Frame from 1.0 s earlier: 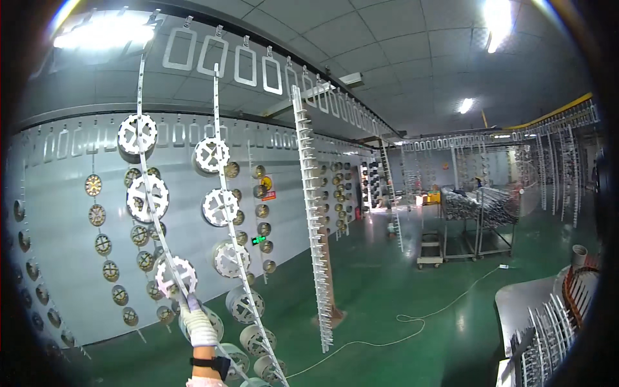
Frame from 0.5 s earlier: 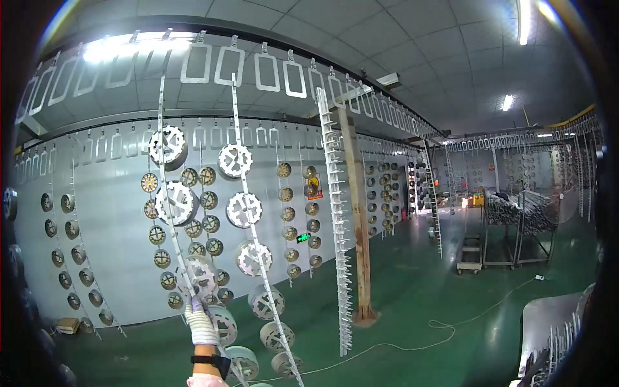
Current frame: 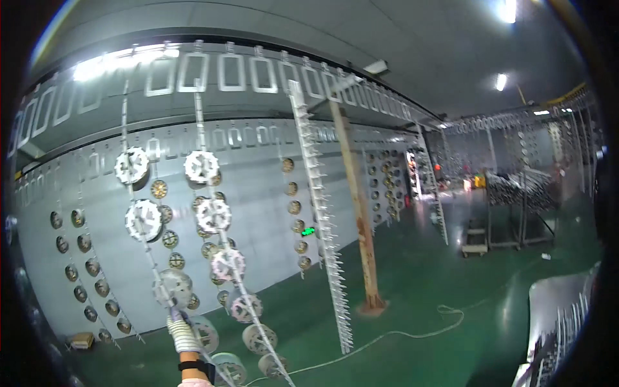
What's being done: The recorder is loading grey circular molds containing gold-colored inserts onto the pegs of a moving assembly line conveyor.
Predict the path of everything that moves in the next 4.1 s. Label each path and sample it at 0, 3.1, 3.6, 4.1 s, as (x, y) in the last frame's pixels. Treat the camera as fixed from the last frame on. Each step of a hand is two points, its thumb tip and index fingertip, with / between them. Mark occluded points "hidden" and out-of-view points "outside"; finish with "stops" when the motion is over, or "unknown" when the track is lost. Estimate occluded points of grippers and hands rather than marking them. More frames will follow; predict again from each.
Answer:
bundle of empty metal peg racks: hidden (459, 359) (373, 242) (511, 331)
right hand: outside (427, 334)/(435, 323) (397, 266)/(401, 256) unknown

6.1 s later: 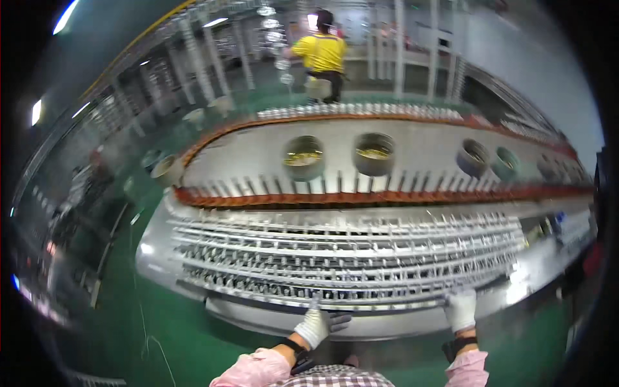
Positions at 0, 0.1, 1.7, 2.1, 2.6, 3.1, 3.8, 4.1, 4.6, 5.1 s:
long white metal peg rack: (353, 307) (342, 307) (231, 299) (231, 299) (231, 299) (231, 299) (256, 309) (276, 308) (291, 315) (300, 313)
grey round mold with gold inserts: (168, 170) (168, 170) (116, 184) (102, 230) (159, 257) (173, 274) (186, 268) (183, 275) (193, 272) (196, 271)
grey round mold with gold inserts: (374, 154) (374, 154) (323, 162) (286, 123) (276, 271) (281, 291) (258, 283) (247, 291) (259, 286) (264, 284)
green round mold with gold inserts: (505, 164) (505, 164) (505, 164) (505, 164) (505, 164) (505, 164) (505, 164) (296, 163) (381, 260) (344, 291)
left hand: (321, 293)/(346, 306) (312, 292)/(335, 306) (128, 188)/(134, 185) (113, 233)/(123, 227) (197, 280)/(207, 280) (206, 297)/(209, 286) (210, 299)/(214, 295) (209, 300)/(211, 295) (207, 294)/(209, 288) (209, 294)/(209, 288)
right hand: (447, 306)/(450, 300) (446, 300)/(448, 294) (300, 190)/(304, 186) (235, 159)/(238, 150) (244, 278)/(254, 276) (272, 307)/(273, 300) (314, 205)/(325, 195) (298, 178)/(300, 175) (352, 286)/(350, 275) (331, 302)/(330, 292)

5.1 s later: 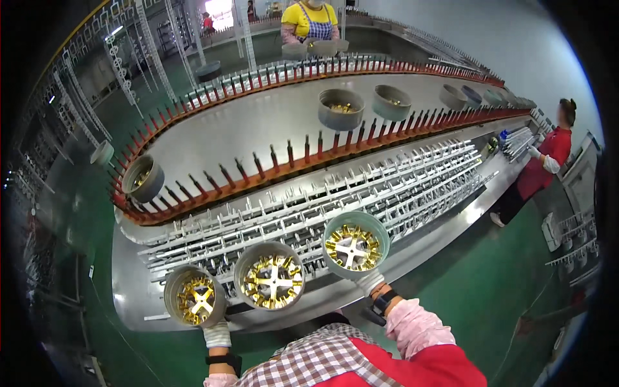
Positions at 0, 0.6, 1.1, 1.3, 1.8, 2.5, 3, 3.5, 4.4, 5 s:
long white metal peg rack: (319, 287) (351, 281) (350, 275) (354, 264) (338, 261) (380, 258) (411, 245) (394, 244) (393, 247) (414, 231)
grey round mold with gold inserts: (195, 297) (180, 324) (171, 315) (174, 300) (164, 308) (204, 313) (262, 306) (245, 289) (245, 297) (295, 258)
grey round mold with gold inserts: (270, 276) (244, 312) (233, 305) (233, 286) (215, 288) (253, 300) (299, 294) (277, 274) (271, 286) (310, 258)
green round mold with gold inserts: (355, 246) (333, 273) (325, 269) (323, 253) (299, 256) (350, 262) (420, 227) (394, 227) (371, 244) (396, 220)
grey round mold with gold inserts: (392, 103) (392, 103) (438, 98) (453, 179) (449, 193) (387, 244) (417, 232) (396, 219) (351, 247) (354, 249)
blue-grey round mold with gold inserts: (471, 96) (471, 96) (471, 96) (471, 96) (471, 96) (471, 96) (409, 106) (494, 150) (442, 201) (444, 202)
left hand: (214, 315)/(210, 309) (207, 331)/(204, 330) (213, 331)/(208, 329) (208, 317)/(203, 313) (203, 321)/(200, 315) (303, 305)/(297, 299) (405, 249)/(401, 238) (387, 247)/(380, 239) (369, 265)/(365, 265) (381, 255)/(381, 259)
right hand: (347, 261)/(342, 252) (359, 140)/(359, 134) (401, 142)/(396, 141) (422, 215)/(418, 213) (406, 222)/(396, 214) (426, 236)/(415, 236) (380, 132)/(379, 129) (450, 188)/(445, 181) (454, 137)/(450, 132) (451, 109)/(448, 106)

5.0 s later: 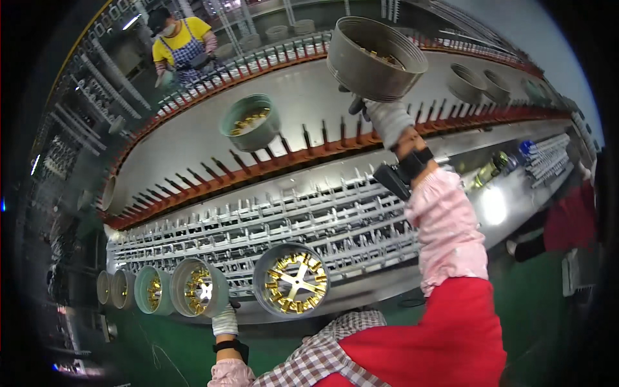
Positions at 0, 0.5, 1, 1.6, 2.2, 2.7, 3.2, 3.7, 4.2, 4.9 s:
long white metal peg rack: (232, 301) (232, 292) (230, 303) (213, 336) outside hidden hidden hidden hidden hidden
grey round mold with gold inserts: (105, 287) (104, 294) (99, 305) (62, 284) hidden hidden hidden hidden hidden hidden
grey round mold with gold inserts: (124, 289) (123, 291) (119, 300) (93, 287) hidden hidden hidden hidden hidden hidden
green round mold with gold inserts: (154, 291) (154, 287) (151, 292) (149, 295) outside hidden hidden hidden hidden hidden
grey round mold with gold inserts: (198, 288) (199, 278) (198, 282) (223, 307) outside hidden hidden hidden hidden hidden
blue-grey round mold with gold inserts: (291, 281) (290, 266) (282, 299) outside outside outside hidden hidden hidden hidden
grey round mold with gold inserts: (375, 60) (411, 249) (408, 254) outside outside outside outside outside hidden hidden
left hand: (229, 303)/(233, 305) (223, 302)/(222, 303) (200, 304)/(202, 297) (149, 329)/(164, 312) outside unknown
right hand: (370, 106)/(366, 101) (397, 256)/(394, 244) (391, 255)/(391, 241) (399, 333)/(401, 319) (345, 319)/(342, 313) (339, 339)/(335, 330) (290, 363)/(285, 357) (272, 380)/(266, 370) (231, 351)/(232, 344) (218, 321)/(222, 317)

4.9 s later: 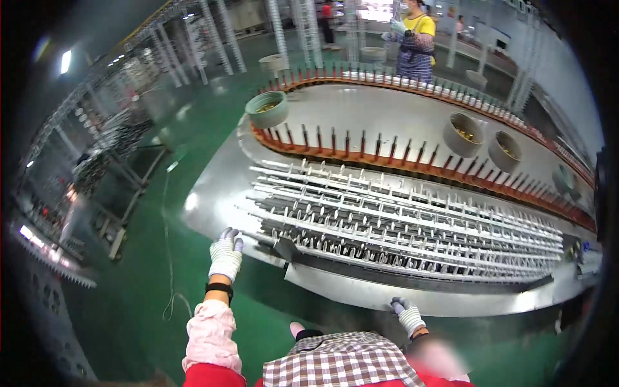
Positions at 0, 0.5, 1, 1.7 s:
long white metal peg rack: (377, 266) (398, 254) (415, 258) (389, 268)
left hand: (237, 243)/(233, 233) (262, 214)/(266, 208) (228, 222)/(226, 210) (236, 243)/(235, 238)
right hand: (393, 305)/(392, 301) (389, 328)/(391, 323) (473, 266)/(469, 257) (439, 272)/(437, 270)

